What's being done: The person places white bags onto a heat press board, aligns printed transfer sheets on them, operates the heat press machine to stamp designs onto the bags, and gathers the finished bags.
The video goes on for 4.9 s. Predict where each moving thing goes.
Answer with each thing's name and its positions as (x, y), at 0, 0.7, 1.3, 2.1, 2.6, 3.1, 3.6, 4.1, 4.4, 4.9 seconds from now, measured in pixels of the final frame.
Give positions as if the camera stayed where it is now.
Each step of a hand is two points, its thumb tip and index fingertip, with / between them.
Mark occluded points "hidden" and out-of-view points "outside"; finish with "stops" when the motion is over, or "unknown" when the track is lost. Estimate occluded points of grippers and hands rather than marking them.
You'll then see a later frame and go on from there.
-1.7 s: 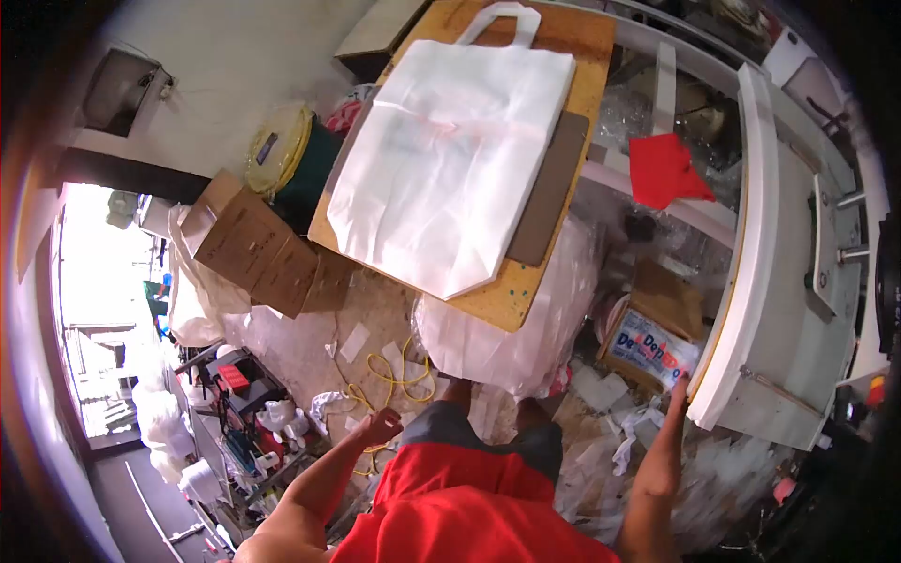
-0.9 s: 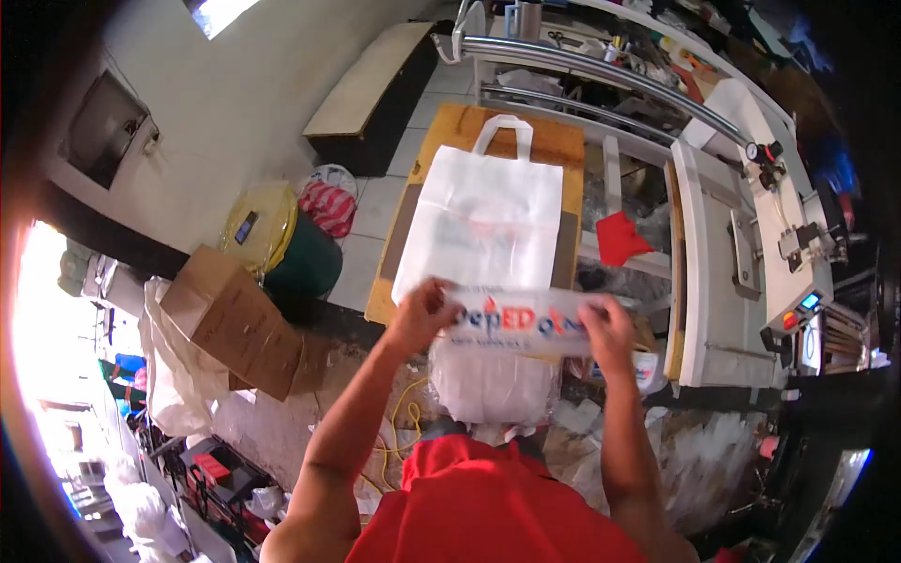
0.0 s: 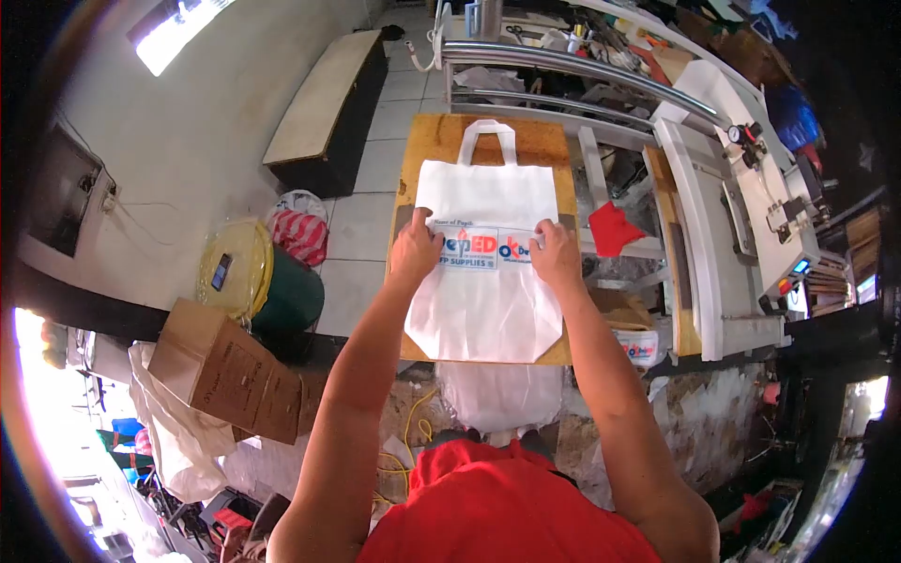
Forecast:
printed DepED transfer sheet: (486, 245) (484, 247) (482, 247) (490, 246) (485, 246) (474, 267) stops
white sliding heat press head: (746, 221) (746, 221) (746, 221) (746, 221) (746, 221) (746, 221) (739, 218) (721, 210) (682, 210) (567, 211)
left hand: (439, 232)/(428, 211) (468, 252)/(472, 235) (466, 251)/(469, 236) (455, 250)/(459, 235) (429, 250)/(433, 234) (338, 376)/(333, 366) (389, 447)/(388, 441) (421, 471)/(419, 469) (422, 465)/(422, 464) (428, 483)/(423, 481)
right hand: (532, 237)/(537, 221) (500, 251)/(503, 237) (499, 257)/(501, 236) (525, 262)/(529, 234) (524, 261)/(528, 234) (744, 306)/(756, 302) (758, 297)/(771, 289) (741, 300)/(750, 299) (699, 305)/(710, 308) (577, 322)/(595, 310)

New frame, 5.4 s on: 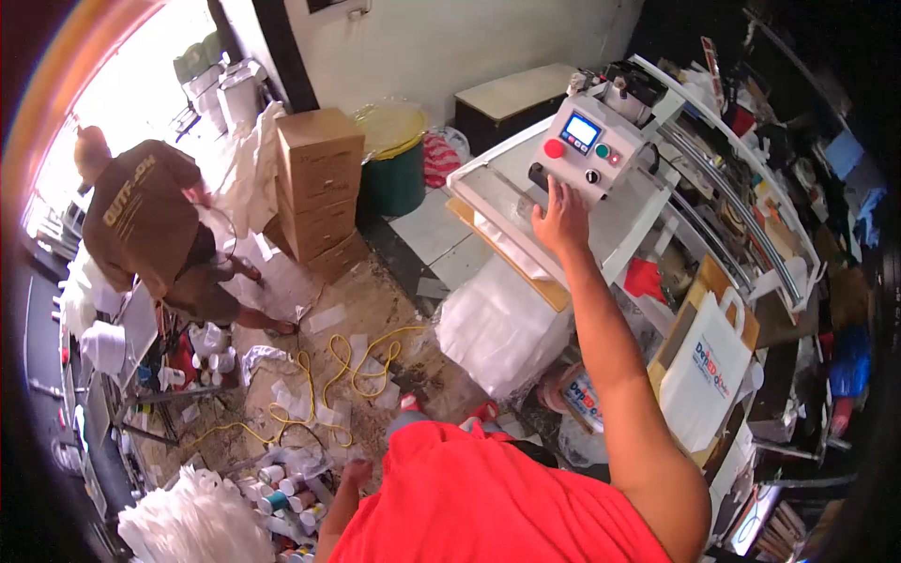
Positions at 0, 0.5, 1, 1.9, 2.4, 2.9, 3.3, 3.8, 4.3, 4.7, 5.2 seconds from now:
white tote bag: hidden hidden hidden hidden hidden hidden hidden (483, 342) (515, 338) (531, 410) (777, 344)
left hand: (374, 463)/(371, 465) (345, 466)/(349, 469) (359, 453)/(361, 455) (457, 479)/(454, 478) (463, 486)/(458, 490) (472, 468)/(469, 473) (436, 445)/(433, 447) (363, 439)/(360, 443) (415, 369)/(415, 371) (525, 361)/(514, 338) (800, 309)/(807, 291)
right hand: (539, 204)/(554, 175) (516, 434)/(522, 428) (546, 511)/(549, 512) (686, 430)/(685, 429) (695, 411)/(705, 399) (693, 408)/(704, 398) (578, 384)/(578, 384) (520, 348)/(531, 354) (547, 361)/(550, 366) (604, 410)/(617, 396) (827, 390)/(831, 381)

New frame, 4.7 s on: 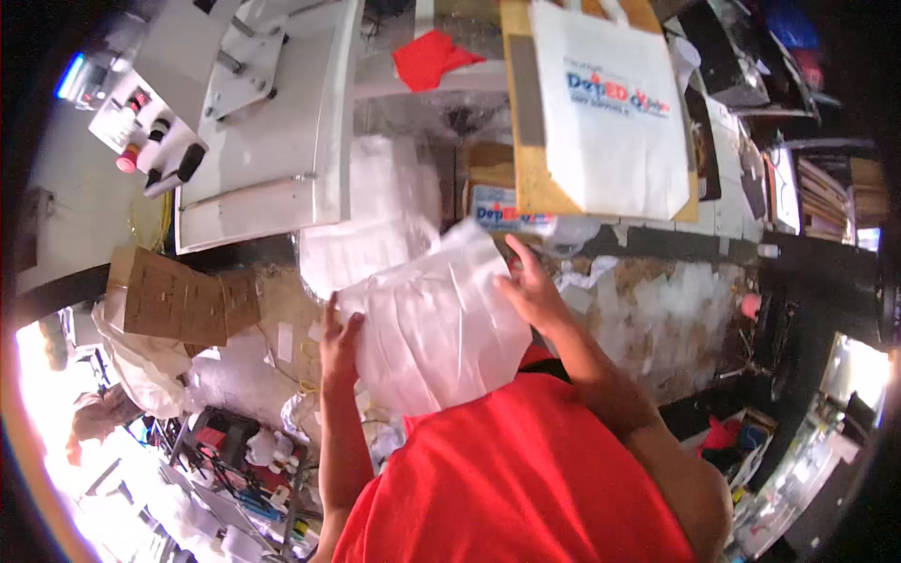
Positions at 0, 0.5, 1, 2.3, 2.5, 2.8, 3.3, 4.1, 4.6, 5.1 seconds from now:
white tote bag: (429, 324) (711, 28) (601, 108) stops
printed DepED transfer sheet: hidden hidden hidden hidden hidden (493, 208) (501, 214) (560, 300) (634, 123) (631, 93)

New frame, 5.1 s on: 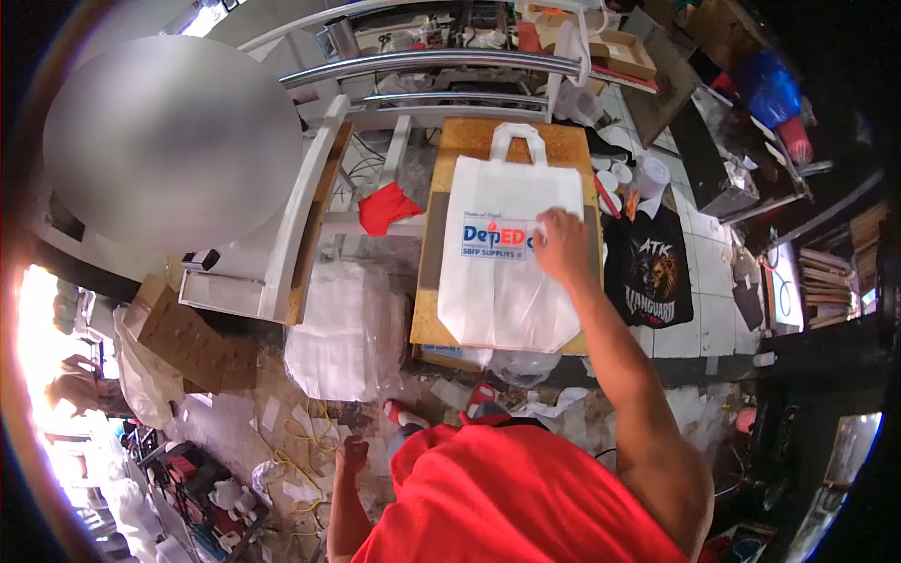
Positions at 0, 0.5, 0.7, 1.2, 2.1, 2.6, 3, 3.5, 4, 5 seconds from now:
white sliding heat press head: (256, 246) (256, 246) (256, 246) (201, 239) (400, 214) (503, 213) (525, 212) (525, 187) stops
white tote bag: hidden hidden hidden hidden hidden hidden hidden (317, 344) (330, 361) (328, 436)
left hand: (366, 439)/(360, 436) (315, 414)/(320, 415) (204, 356)/(199, 349) (206, 274)/(203, 257) (418, 276)/(399, 283) (541, 302)/(534, 290) (414, 420)/(421, 413) (310, 402)/(311, 402) (307, 331)/(298, 326) (261, 438)/(273, 419)
right hand: (535, 232)/(540, 216) (518, 285)/(525, 258) (544, 287)/(554, 264) (589, 331)/(600, 313) (561, 316)/(566, 303) (598, 320)/(605, 303) (504, 315)/(499, 302) (344, 390)/(345, 380) (321, 373)/(329, 362) (366, 487)/(401, 478)

